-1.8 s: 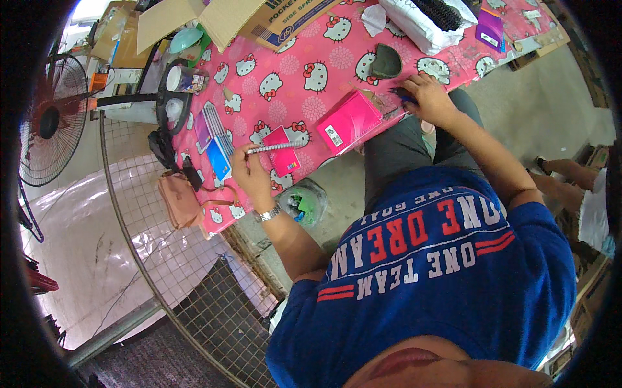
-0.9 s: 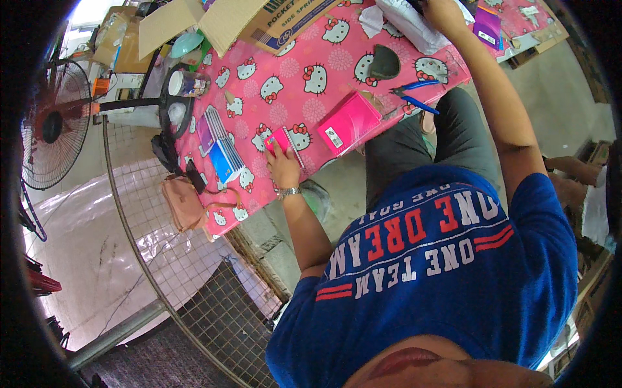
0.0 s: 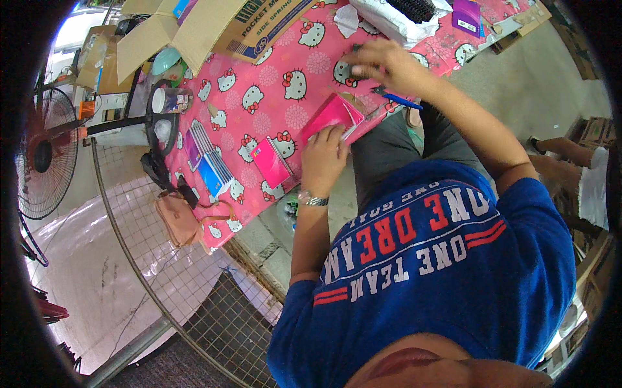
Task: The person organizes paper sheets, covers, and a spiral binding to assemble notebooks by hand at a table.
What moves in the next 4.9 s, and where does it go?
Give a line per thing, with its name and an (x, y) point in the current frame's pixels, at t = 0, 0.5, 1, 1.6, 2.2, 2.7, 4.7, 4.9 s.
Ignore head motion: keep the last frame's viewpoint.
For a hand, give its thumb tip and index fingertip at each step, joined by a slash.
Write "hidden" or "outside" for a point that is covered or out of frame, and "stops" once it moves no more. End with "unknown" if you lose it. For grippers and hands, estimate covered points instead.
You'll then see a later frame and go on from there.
dark green rubber pad: (358, 60) (358, 60) (358, 60) (358, 60) (342, 106) (341, 119) (326, 92) (354, 66)
pink pocket notebook: (330, 116) (332, 119) (331, 118) (330, 120) (328, 129) (330, 130) (328, 123) (323, 119)
black spiral coil: hidden (356, 104) (355, 113) (352, 122) (360, 121) (359, 119) (345, 119) (323, 117)
left hand: (342, 142)/(340, 127) (332, 128)/(326, 120) (335, 130)/(329, 120) (340, 131)/(331, 121) (335, 133)/(320, 126) (342, 132)/(325, 125) (315, 131)/(305, 124) (306, 132)/(300, 128)
right hand: (360, 75)/(347, 63) (358, 112)/(347, 105) (361, 117)/(346, 111) (351, 116)/(343, 105) (350, 123)/(334, 122) (354, 120)/(335, 121) (333, 115)/(320, 104) (364, 81)/(354, 56)

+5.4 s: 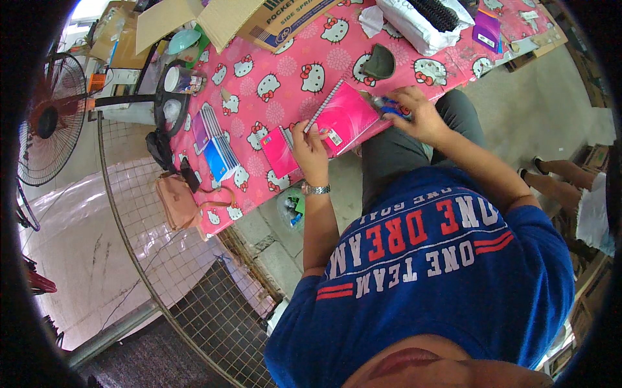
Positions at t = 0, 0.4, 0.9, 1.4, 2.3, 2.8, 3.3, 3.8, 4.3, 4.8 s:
blue-handled pliers: (391, 107) (335, 136) (330, 136) (374, 101) (418, 83) stops
pink pocket notebook: (328, 108) (330, 106) (330, 106) (277, 131) (279, 153) stops
pink pocket notebook: hidden hidden hidden (347, 123) (347, 123) (350, 117) (343, 116) (345, 110) (345, 107) (341, 112)
black spiral coil: (324, 106) (327, 103) (325, 104) (292, 124) (290, 149) stops
black spiral coil: hidden hidden hidden hidden hidden hidden (369, 101) (369, 102) (369, 111) (373, 113)
left hand: (315, 127)/(306, 121) (314, 131)/(307, 122) (314, 135)/(307, 123) (272, 155)/(268, 152) (276, 174)/(266, 168) (345, 135)/(337, 125) (343, 128)/(343, 115) (348, 116)/(342, 110) (360, 117)/(355, 107) (359, 119)/(351, 110)
right hand: (392, 117)/(391, 95) (346, 144)/(333, 121) (336, 146)/(328, 126) (375, 114)/(370, 93) (422, 8)/(427, 9) (387, 21)/(385, 11) (374, 108)/(362, 102) (375, 106)/(363, 101) (378, 112)/(360, 97) (373, 116)/(364, 105)

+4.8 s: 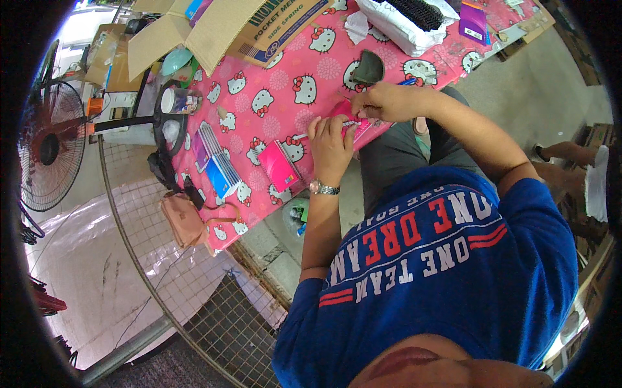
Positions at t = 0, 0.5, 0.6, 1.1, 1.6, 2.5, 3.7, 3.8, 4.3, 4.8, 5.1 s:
dark green rubber pad: (367, 69) (367, 69) (367, 69) (361, 91) (365, 115) (354, 117) (342, 118) (345, 118) (337, 120) (334, 101) (349, 102)
pink pocket notebook: (336, 121) (336, 122) (335, 122) (330, 130) (337, 128) (338, 126) (344, 131) stops
black spiral coil: (365, 120) (362, 123) (361, 123) (363, 125) (364, 126) (359, 127) (368, 125) (368, 125) (360, 132) (353, 131) (352, 134)
left hand: (353, 127)/(345, 119) (352, 130)/(345, 122) (352, 130)/(344, 123) (339, 134)/(331, 126) (348, 132)/(334, 127) (344, 135)/(329, 124) (334, 134)/(325, 129) (335, 135)/(325, 128) (332, 140)/(321, 131) (330, 140)/(325, 131) (331, 136)/(327, 129)
right hand: (367, 123)/(357, 113) (364, 125)/(353, 115) (363, 125)/(354, 115) (362, 109)/(349, 91) (369, 128)/(346, 122) (357, 126)/(337, 120) (357, 126)/(338, 118) (355, 122)/(332, 116) (346, 128)/(326, 123) (340, 111)/(326, 101) (348, 115)/(333, 103)

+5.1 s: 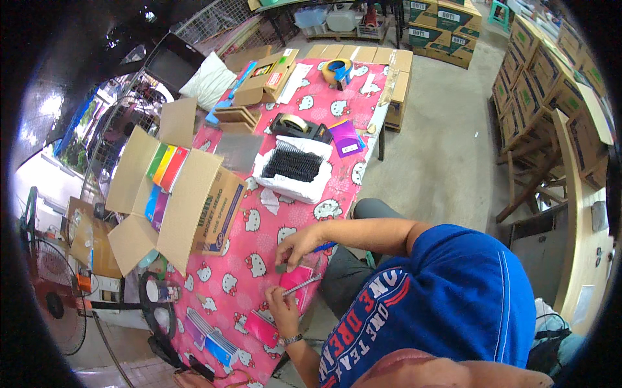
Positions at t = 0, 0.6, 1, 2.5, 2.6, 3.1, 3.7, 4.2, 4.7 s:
blue-handled pliers: (324, 246) (324, 246) (324, 246) (324, 246) (324, 246) (303, 259) (248, 325) (290, 303) (319, 246)
dark green rubber pad: (282, 267) (288, 275) (289, 279) (292, 229) stops
pink pocket notebook: (299, 285) (302, 287) (303, 285) (290, 275) (286, 280) (285, 275) (282, 278) (285, 276) (257, 299)
black spiral coil: (304, 283) (304, 285) (303, 281) (282, 271) (278, 276) (281, 272) (287, 273) (282, 275) (250, 298)
left hand: (289, 292)/(285, 288) (291, 294)/(285, 290) (291, 292)/(282, 288) (282, 290)/(279, 287) (278, 297)/(275, 292) (285, 296)/(280, 294) (290, 293)/(286, 290) (289, 297)/(286, 292) (250, 319)/(246, 317)
right hand: (290, 273)/(278, 268) (296, 282)/(283, 277) (296, 281)/(285, 279) (306, 245)/(290, 232) (312, 253)/(295, 236) (325, 254)/(314, 237) (315, 295)/(295, 280) (307, 303)/(303, 297) (321, 250)/(311, 236)

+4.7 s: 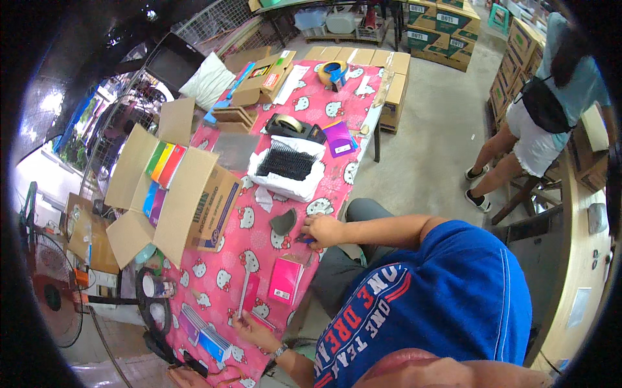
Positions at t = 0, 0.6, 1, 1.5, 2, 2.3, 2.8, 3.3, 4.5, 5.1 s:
pink pocket notebook: (249, 293) (259, 326) stops
black spiral coil: (243, 293) (262, 319) stops
left hand: (242, 314)/(239, 312) (238, 315)/(235, 314) (248, 316)/(238, 320) (252, 319)/(241, 324) (251, 315)/(238, 322) (250, 312)/(236, 319) (251, 308)/(234, 315) (250, 307)/(237, 311) (276, 319)/(250, 327) (270, 317)/(250, 326)
right hand: (313, 248)/(304, 234) (313, 246)/(302, 234) (313, 248)/(301, 236) (312, 250)/(300, 238) (312, 250)/(300, 240) (311, 251)/(297, 242) (311, 249)/(297, 240) (312, 248)/(298, 240) (279, 162)/(275, 153) (273, 147)/(271, 143)

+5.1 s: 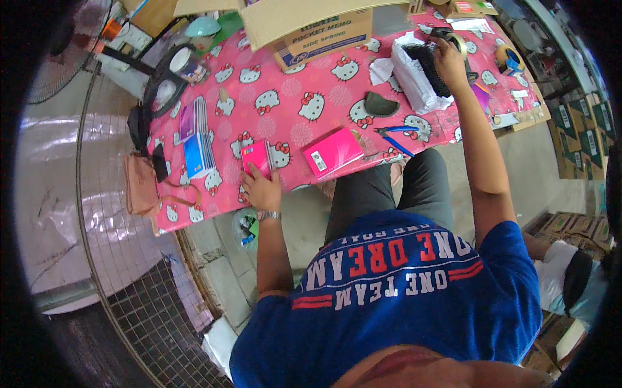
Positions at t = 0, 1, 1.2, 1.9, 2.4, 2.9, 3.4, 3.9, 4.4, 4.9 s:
dark green rubber pad: (380, 105) (380, 105) (380, 105) (380, 105) (380, 105) (380, 105) (380, 105) (380, 105) (369, 103) (363, 103)
black spiral coil: (433, 47) (362, 136) (360, 134) (351, 147) (341, 153) (347, 157) (347, 157) (342, 162) (352, 162) (350, 164)
left hand: (275, 170)/(248, 164) (333, 168)/(336, 154) (322, 153)/(321, 143) (335, 152)/(328, 147) (331, 157)/(326, 152) (342, 160)/(338, 152) (339, 160)/(335, 150) (337, 166)/(331, 158) (342, 165)/(338, 157) (343, 165)/(341, 156)
right hand: (434, 46)/(434, 42) (372, 146)/(360, 129) (365, 141)/(354, 124) (350, 152)/(345, 143) (344, 163)/(343, 157) (348, 159)/(343, 138) (350, 167)/(345, 150) (347, 169)/(339, 149) (367, 125)/(369, 105) (364, 120)/(369, 97)

